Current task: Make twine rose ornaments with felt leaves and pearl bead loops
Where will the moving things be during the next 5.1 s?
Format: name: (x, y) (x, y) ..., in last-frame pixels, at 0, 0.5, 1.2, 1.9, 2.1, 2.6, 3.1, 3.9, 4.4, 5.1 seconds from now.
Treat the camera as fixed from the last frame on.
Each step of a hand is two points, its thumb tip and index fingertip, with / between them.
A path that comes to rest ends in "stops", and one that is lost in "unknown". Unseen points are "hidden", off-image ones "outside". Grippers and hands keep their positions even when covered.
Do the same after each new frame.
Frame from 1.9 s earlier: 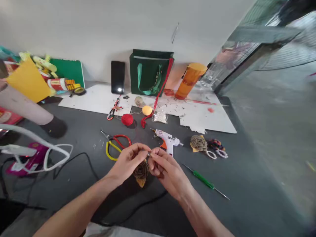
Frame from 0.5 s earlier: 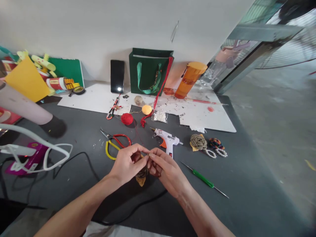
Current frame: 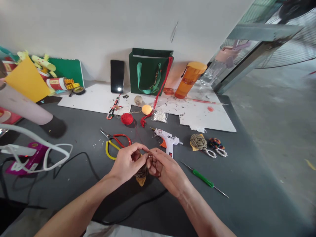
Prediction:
small clear bag of pearl beads: (159, 117) (159, 117) (159, 117) (159, 117) (159, 117) (159, 117) (159, 117) (159, 117) (158, 113) (144, 133)
left hand: (148, 154)/(148, 153) (150, 150)/(146, 156) (154, 153)/(147, 156) (154, 152)/(148, 158) (153, 152)/(147, 158) (147, 151)/(144, 153) (121, 144)/(118, 144) (129, 130)/(133, 128) (132, 129)/(134, 129) (132, 131)/(135, 142)
right hand: (151, 150)/(150, 158) (154, 149)/(151, 155) (154, 150)/(148, 156) (148, 152)/(149, 154) (148, 154)/(151, 155) (153, 150)/(151, 143) (160, 143)/(156, 149) (165, 106)/(166, 110) (166, 100)/(169, 105) (157, 120)/(153, 121)

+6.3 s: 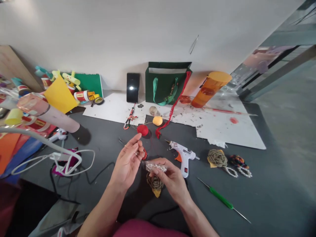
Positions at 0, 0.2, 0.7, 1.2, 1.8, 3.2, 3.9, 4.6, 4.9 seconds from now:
small clear bag of pearl beads: (156, 168) (158, 167) (157, 165) (155, 160) (151, 162) (144, 166) stops
left hand: (138, 144)/(138, 136) (145, 155)/(151, 152) (150, 161)/(151, 163) (151, 163)/(154, 164) (147, 165)/(149, 163) (129, 164)/(130, 161) (129, 163)/(124, 173) (141, 168)/(142, 165) (140, 169)/(141, 164)
right hand: (153, 169)/(150, 166) (156, 167)/(152, 165) (156, 168)/(159, 151) (162, 164)/(157, 153) (156, 163)/(149, 163) (149, 166)/(143, 166) (149, 165)/(145, 165) stops

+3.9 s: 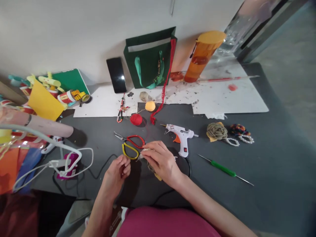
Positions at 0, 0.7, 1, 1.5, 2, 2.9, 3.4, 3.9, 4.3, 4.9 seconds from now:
left hand: (125, 156)/(123, 167) (138, 158)/(139, 155) (138, 159)/(138, 154) (139, 159)/(140, 154) (123, 150)/(120, 166) (137, 161)/(138, 159) (136, 160)/(138, 157) (137, 161)/(139, 157) (135, 161)/(136, 156) (130, 155)/(131, 155)

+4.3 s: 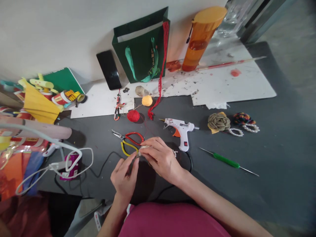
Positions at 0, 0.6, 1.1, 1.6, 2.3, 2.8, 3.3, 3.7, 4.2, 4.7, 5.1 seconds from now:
left hand: (134, 159)/(135, 154) (128, 154)/(130, 153) (127, 154)/(131, 161) (133, 159)/(135, 156) (136, 159)/(137, 155) (135, 159)/(137, 153) (137, 159)/(138, 154) (126, 155)/(127, 152) (127, 155)/(130, 151) unknown

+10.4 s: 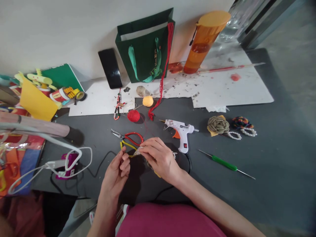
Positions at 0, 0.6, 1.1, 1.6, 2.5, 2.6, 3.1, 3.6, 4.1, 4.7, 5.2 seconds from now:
left hand: (124, 154)/(124, 151) (123, 152)/(127, 161) (130, 156)/(131, 157) (134, 156)/(135, 154) (132, 157)/(136, 154) (130, 156)/(132, 151) (123, 151)/(127, 150) (124, 153)/(129, 155) (123, 151)/(122, 167) (133, 157)/(135, 154) (133, 158)/(135, 154)

